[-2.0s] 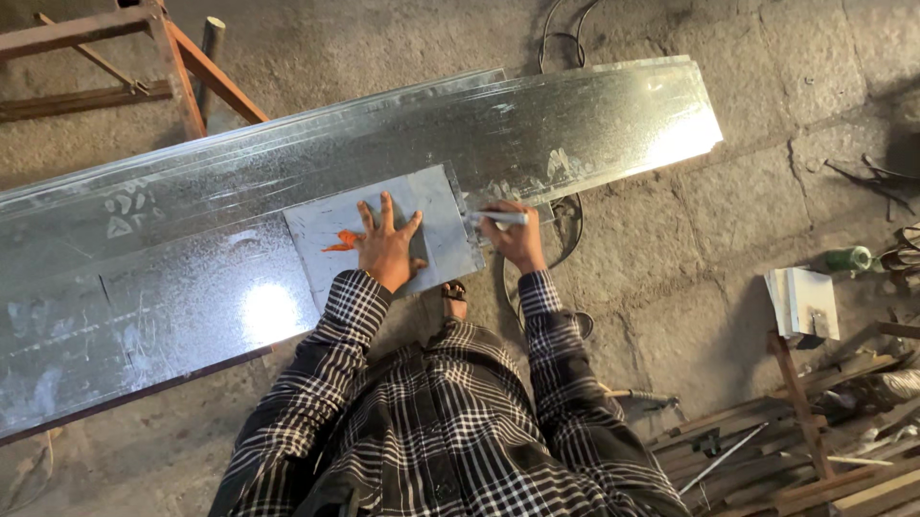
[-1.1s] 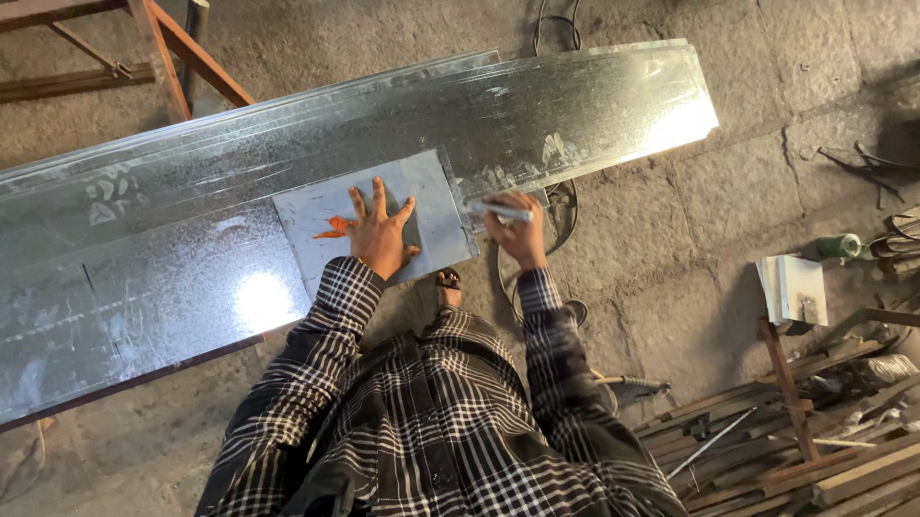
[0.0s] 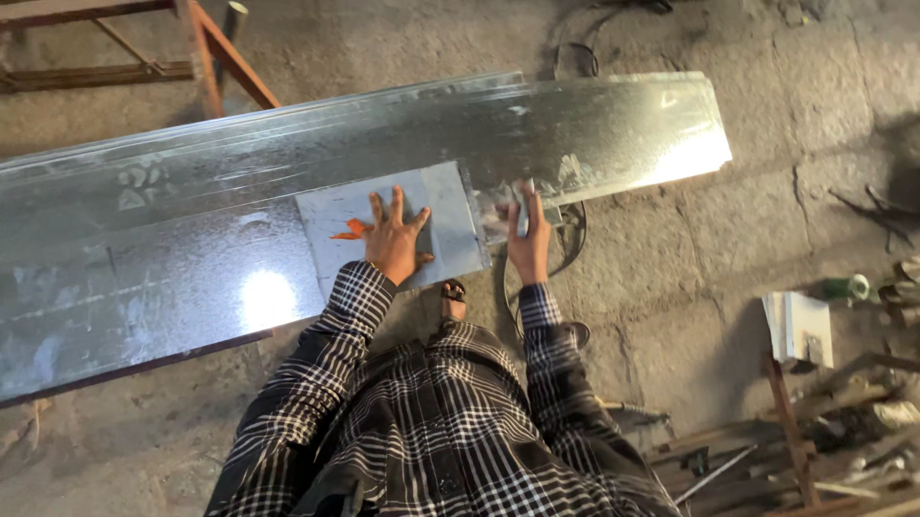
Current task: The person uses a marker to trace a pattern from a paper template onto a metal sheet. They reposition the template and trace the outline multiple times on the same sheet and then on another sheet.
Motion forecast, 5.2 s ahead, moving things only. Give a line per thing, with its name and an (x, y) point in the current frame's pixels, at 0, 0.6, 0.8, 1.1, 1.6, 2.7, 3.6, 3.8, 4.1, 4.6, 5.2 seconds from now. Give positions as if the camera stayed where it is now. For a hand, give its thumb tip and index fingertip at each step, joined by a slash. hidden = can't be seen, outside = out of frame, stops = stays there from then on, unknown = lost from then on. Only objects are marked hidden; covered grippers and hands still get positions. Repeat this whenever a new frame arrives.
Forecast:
grey marker pen: (523, 210) (505, 231) (505, 251) (419, 271) hidden outside (93, 278) (42, 282) (42, 357) hidden hidden
grey-blue rectangular template: (390, 233) (395, 259) (363, 303) (79, 402) outside outside hidden hidden hidden hidden hidden
long galvanized metal strip: (208, 287) (208, 287) (208, 287) (208, 287) (208, 287) (208, 287) outside outside outside outside outside
left hand: (428, 260)/(426, 210) (407, 290)/(408, 260) (375, 339)/(379, 310) (125, 433)/(128, 408) outside outside outside outside unknown
right hand: (504, 207)/(514, 187) (496, 224)/(507, 217) (491, 242)/(502, 232) (396, 253)/(410, 237) outside outside (59, 270)/(79, 265) (10, 276)/(34, 273) outside/(23, 327) (208, 374)/(235, 376) (273, 375)/(305, 378)

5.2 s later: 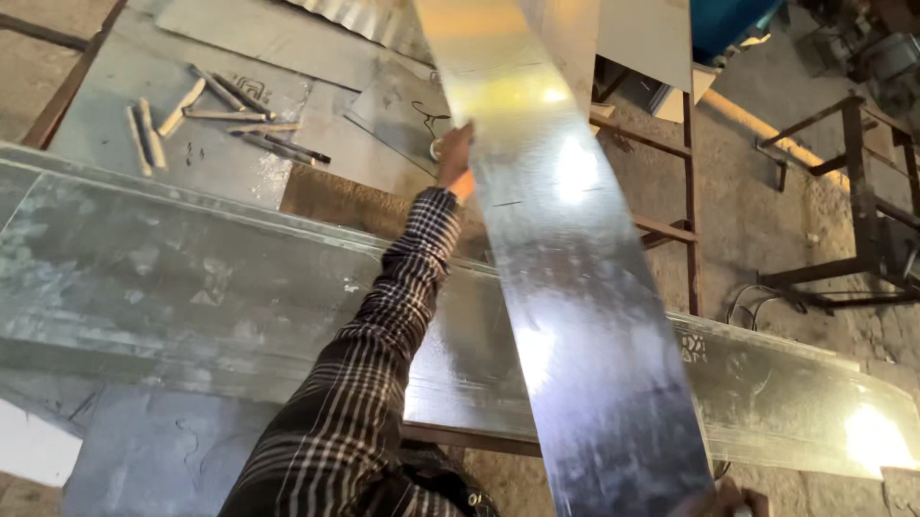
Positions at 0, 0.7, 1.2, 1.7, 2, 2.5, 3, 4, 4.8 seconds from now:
grey marker pen: hidden (713, 345) hidden hidden hidden (694, 367) (622, 441) outside (188, 387)
long galvanized metal strip: (561, 230) (583, 266) (540, 281) (560, 273) (580, 269) (588, 285) (535, 357) outside outside
left hand: (473, 121)/(483, 130) (596, 479)/(609, 459) (543, 401)/(544, 394) (554, 331)/(541, 331) (547, 265)/(533, 272) (506, 317)/(471, 292) outside outside outside
right hand: (717, 435)/(729, 446) (697, 330)/(721, 343) (682, 445)/(700, 453) (678, 478)/(699, 486) (678, 472)/(701, 480) (666, 360)/(697, 371) (598, 322)/(635, 331) outside (183, 304)/(169, 297)

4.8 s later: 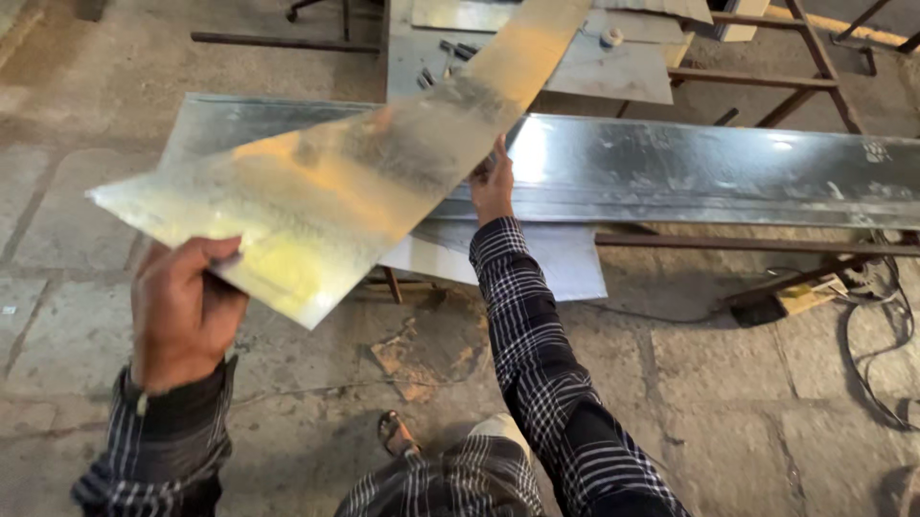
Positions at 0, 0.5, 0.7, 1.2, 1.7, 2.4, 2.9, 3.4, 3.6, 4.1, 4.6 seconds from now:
grey marker pen: (518, 182) (457, 137) (446, 110) (445, 103) (441, 172) (627, 297) (604, 191) (580, 174) (581, 182) (588, 200) (591, 212)
long galvanized metal strip: (417, 144) (357, 152) (342, 156) (360, 162) (329, 169) (321, 197) (301, 162) stops
long galvanized metal strip: (719, 169) (719, 169) (719, 169) (719, 169) (719, 169) (719, 169) (719, 169) (631, 195) (626, 198) (634, 181) (610, 166)
left hand: (246, 259)/(233, 244) (129, 385)/(117, 345) (166, 357)/(149, 320) (167, 329)/(147, 296) (88, 295)/(77, 268) (184, 377)/(180, 392) (423, 182)/(411, 159) (444, 182)/(434, 162) (448, 187)/(438, 167) (379, 221)/(364, 228) (373, 169)/(365, 185)
right hand: (500, 137)/(484, 142) (432, 124)/(452, 120) (420, 105)/(442, 101) (421, 93)/(441, 87) (412, 165)/(433, 167) (629, 284)/(628, 280) (585, 198)/(601, 181) (556, 180)/(586, 156) (557, 186)/(585, 164) (562, 217)/(585, 183) (588, 220)/(585, 198)

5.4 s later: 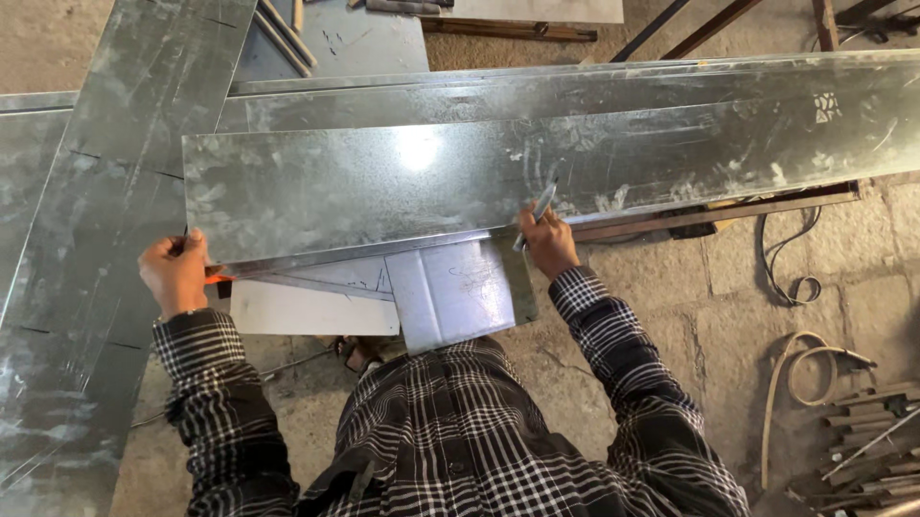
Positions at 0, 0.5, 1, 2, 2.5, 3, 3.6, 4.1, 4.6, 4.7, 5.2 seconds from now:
grey marker pen: (536, 214) (581, 247) (555, 305) (575, 284) (503, 267) (445, 254) (450, 249) (454, 250) (455, 248) (457, 246) (464, 250)
grey-blue rectangular template: (460, 292) (460, 292) (464, 311) (470, 255) (395, 243) (339, 231) (348, 236) (356, 232) (350, 230) (353, 229) (364, 228)
long galvanized metal strip: (568, 169) (608, 200) (610, 191) (583, 196) stops
left hand: (198, 229)/(199, 242) (273, 266)/(269, 278) (282, 268)/(276, 280) (330, 310)/(324, 307) (311, 285)/(308, 297) (262, 290)/(275, 301) (305, 312)/(278, 298) (303, 299)/(291, 301) (299, 253)/(261, 239) (309, 239)/(265, 224) (309, 229)/(261, 222)
right hand: (531, 224)/(528, 204) (574, 256)/(573, 234) (528, 305)/(550, 303) (553, 282)/(569, 280) (477, 294)/(488, 251) (432, 272)/(432, 258) (433, 274)/(433, 252) (436, 278)/(441, 253) (442, 271)/(442, 246) (443, 270)/(441, 244) (446, 277)/(451, 254)

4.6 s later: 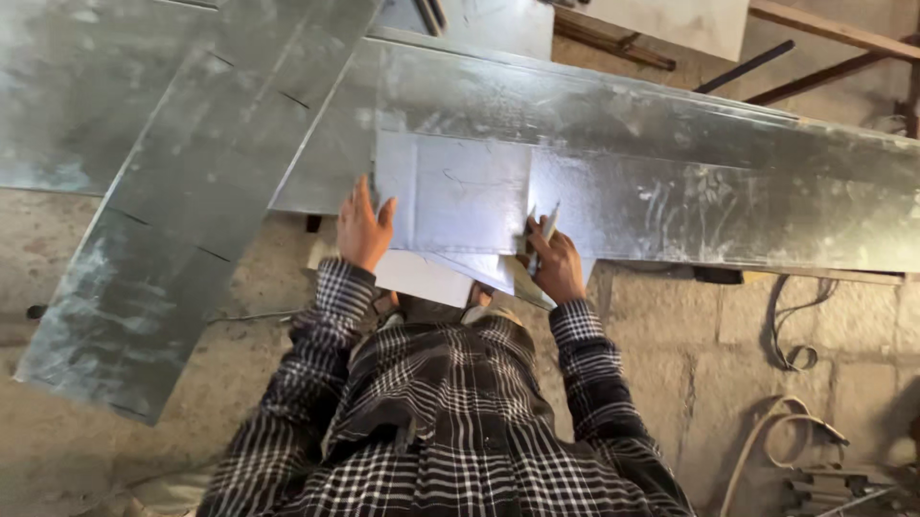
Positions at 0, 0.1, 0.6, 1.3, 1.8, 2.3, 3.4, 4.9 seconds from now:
grey marker pen: (542, 238) (545, 236) (552, 242) (549, 240) (552, 240) (554, 240) (569, 182) (565, 235)
left hand: (393, 206)/(361, 183) (403, 194)/(366, 170) (400, 185)/(357, 166) (384, 249)/(367, 250) (382, 248)/(368, 250) (406, 183)/(362, 160) (490, 238)/(490, 181) (494, 235)/(494, 179)
right hand: (522, 257)/(530, 233) (523, 256)/(531, 231) (526, 264)/(538, 243) (528, 258)/(537, 245) (526, 259)/(537, 241) (531, 261)/(539, 236) (556, 175)/(559, 171) (559, 233)/(561, 221)

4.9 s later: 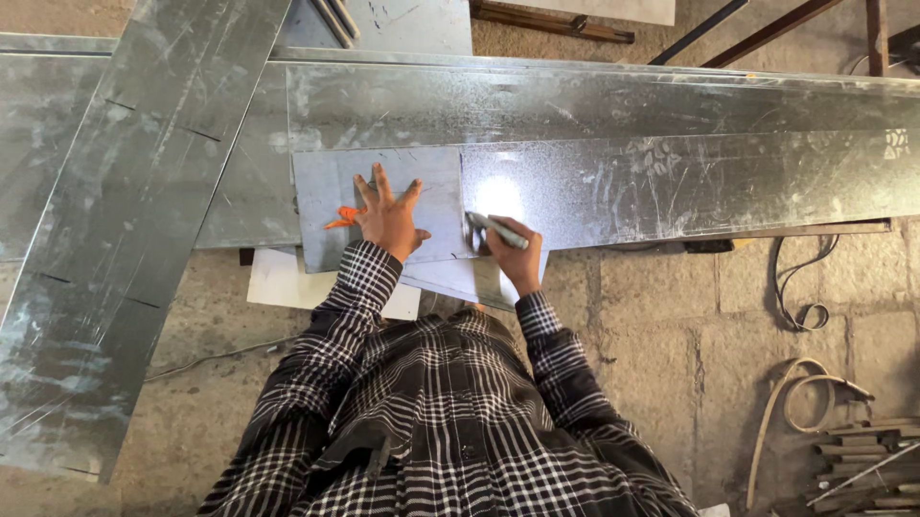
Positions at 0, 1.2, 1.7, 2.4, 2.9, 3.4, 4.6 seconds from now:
grey marker pen: (497, 230) (502, 245) (489, 240) (494, 232) (495, 237) (513, 242) (528, 238)
grey-blue rectangular template: (379, 205) (379, 205) (379, 205) (379, 205) (379, 205) (378, 209) (426, 204)
left hand: (427, 240)/(418, 183) (428, 237)/(418, 180) (419, 220)/(412, 176) (418, 222)/(411, 172) (425, 221)/(415, 169) (411, 244)/(394, 195) (380, 268)/(355, 210)
right hand: (490, 229)/(491, 216) (489, 247)/(488, 236) (482, 245)/(482, 227) (480, 229)/(482, 220) (478, 237)/(480, 228) (493, 255)/(502, 219) (516, 250)/(512, 229)

